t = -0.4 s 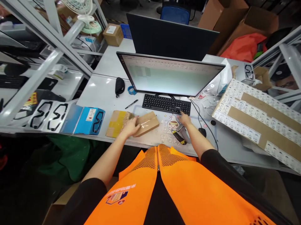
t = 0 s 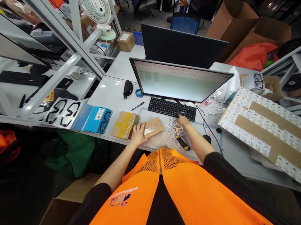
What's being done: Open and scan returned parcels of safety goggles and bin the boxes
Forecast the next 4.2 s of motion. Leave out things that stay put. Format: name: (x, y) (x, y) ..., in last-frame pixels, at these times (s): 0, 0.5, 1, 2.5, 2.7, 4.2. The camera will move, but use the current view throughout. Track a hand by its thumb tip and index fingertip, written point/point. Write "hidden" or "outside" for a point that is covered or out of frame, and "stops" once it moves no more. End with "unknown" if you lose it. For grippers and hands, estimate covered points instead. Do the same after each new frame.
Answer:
brown cardboard parcel with white label: (152, 128) (157, 133) (156, 133) (154, 136) stops
yellow and black utility knife: (182, 143) (179, 137) (170, 130) (169, 138) (169, 143) hidden
left hand: (147, 139)/(145, 122) (148, 141)/(152, 125) (149, 142)/(151, 125) (148, 130)/(146, 128) (148, 130)/(146, 129) (149, 138)/(151, 126)
right hand: (174, 123)/(177, 120) (179, 141)/(177, 135) (170, 129)/(168, 132) (168, 135)/(168, 139) (168, 140)/(168, 145) unknown

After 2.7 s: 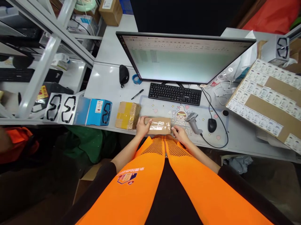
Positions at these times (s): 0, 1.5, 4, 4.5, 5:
brown cardboard parcel with white label: (158, 126) (159, 125) (159, 121) (184, 130) hidden
yellow and black utility knife: (173, 129) hidden hidden hidden (187, 129)
left hand: (151, 119)/(148, 118) (152, 127)/(153, 114) unknown

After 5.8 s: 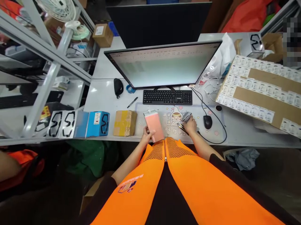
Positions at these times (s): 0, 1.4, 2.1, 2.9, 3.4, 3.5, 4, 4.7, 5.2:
yellow-taped cardboard parcel: (125, 123) (125, 123) (124, 123) (143, 131) (162, 127) (162, 129) (158, 130) (149, 128) (151, 128)
silver safety goggles box: (154, 126) (89, 123) (86, 126) stops
left hand: (155, 130)/(150, 125) (95, 128)/(75, 127) (134, 131)/(119, 126) (139, 138)/(138, 131) (147, 130)/(159, 132) (148, 131)/(158, 134) (147, 131)/(155, 135) (141, 132)/(148, 134) (145, 135)/(144, 124)
right hand: (184, 122)/(192, 116) (184, 121)/(190, 116) (177, 108)/(179, 101) (188, 128)/(193, 122) (186, 125)/(190, 119) (187, 123)/(188, 123) (184, 125)/(188, 126) (186, 121)/(187, 121) (189, 116)/(193, 110)

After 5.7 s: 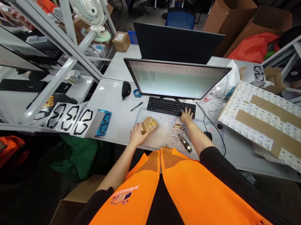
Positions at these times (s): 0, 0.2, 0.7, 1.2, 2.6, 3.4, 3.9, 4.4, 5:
yellow-taped cardboard parcel: (149, 126) (148, 126) (157, 133) (154, 133) (155, 134) (154, 135) (156, 136) (142, 136) (141, 136)
yellow and black utility knife: (185, 143) (185, 143) (180, 139) (169, 133) hidden (147, 138) (153, 141) (136, 140) hidden
left hand: (148, 131)/(142, 122) (148, 137)/(143, 123) (151, 141)/(155, 126) (147, 142)/(145, 124) (147, 136)/(150, 127) (147, 134)/(147, 135) (150, 143)/(150, 144) (136, 137)/(137, 137) (133, 129)/(132, 133)
right hand: (181, 117)/(182, 112) (177, 117)/(178, 114) (182, 143)/(181, 136) (170, 135)/(168, 131) unknown

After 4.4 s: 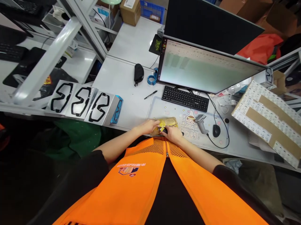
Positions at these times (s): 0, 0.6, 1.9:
yellow and black utility knife: (163, 129) hidden (195, 127)
left hand: (159, 126)/(158, 127) (154, 118)/(152, 122) (160, 127)/(162, 117)

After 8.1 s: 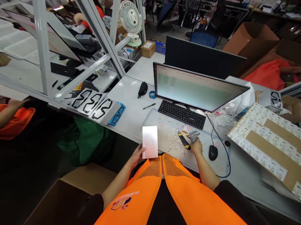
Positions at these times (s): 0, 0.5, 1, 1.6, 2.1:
grey barcode scanner: (194, 136) (198, 133) (187, 138) (176, 145) (195, 133)
silver safety goggles box: (150, 142) (157, 135) (152, 132) (153, 129) (143, 130)
left hand: (146, 146)/(146, 142) (154, 144)/(149, 130) (149, 131)/(156, 134) (148, 130)/(155, 133) (143, 134)/(137, 134)
right hand: (191, 142)/(198, 137) (196, 140)/(200, 145) (186, 147)/(186, 143) (179, 151)/(178, 146) (193, 140)/(199, 135)

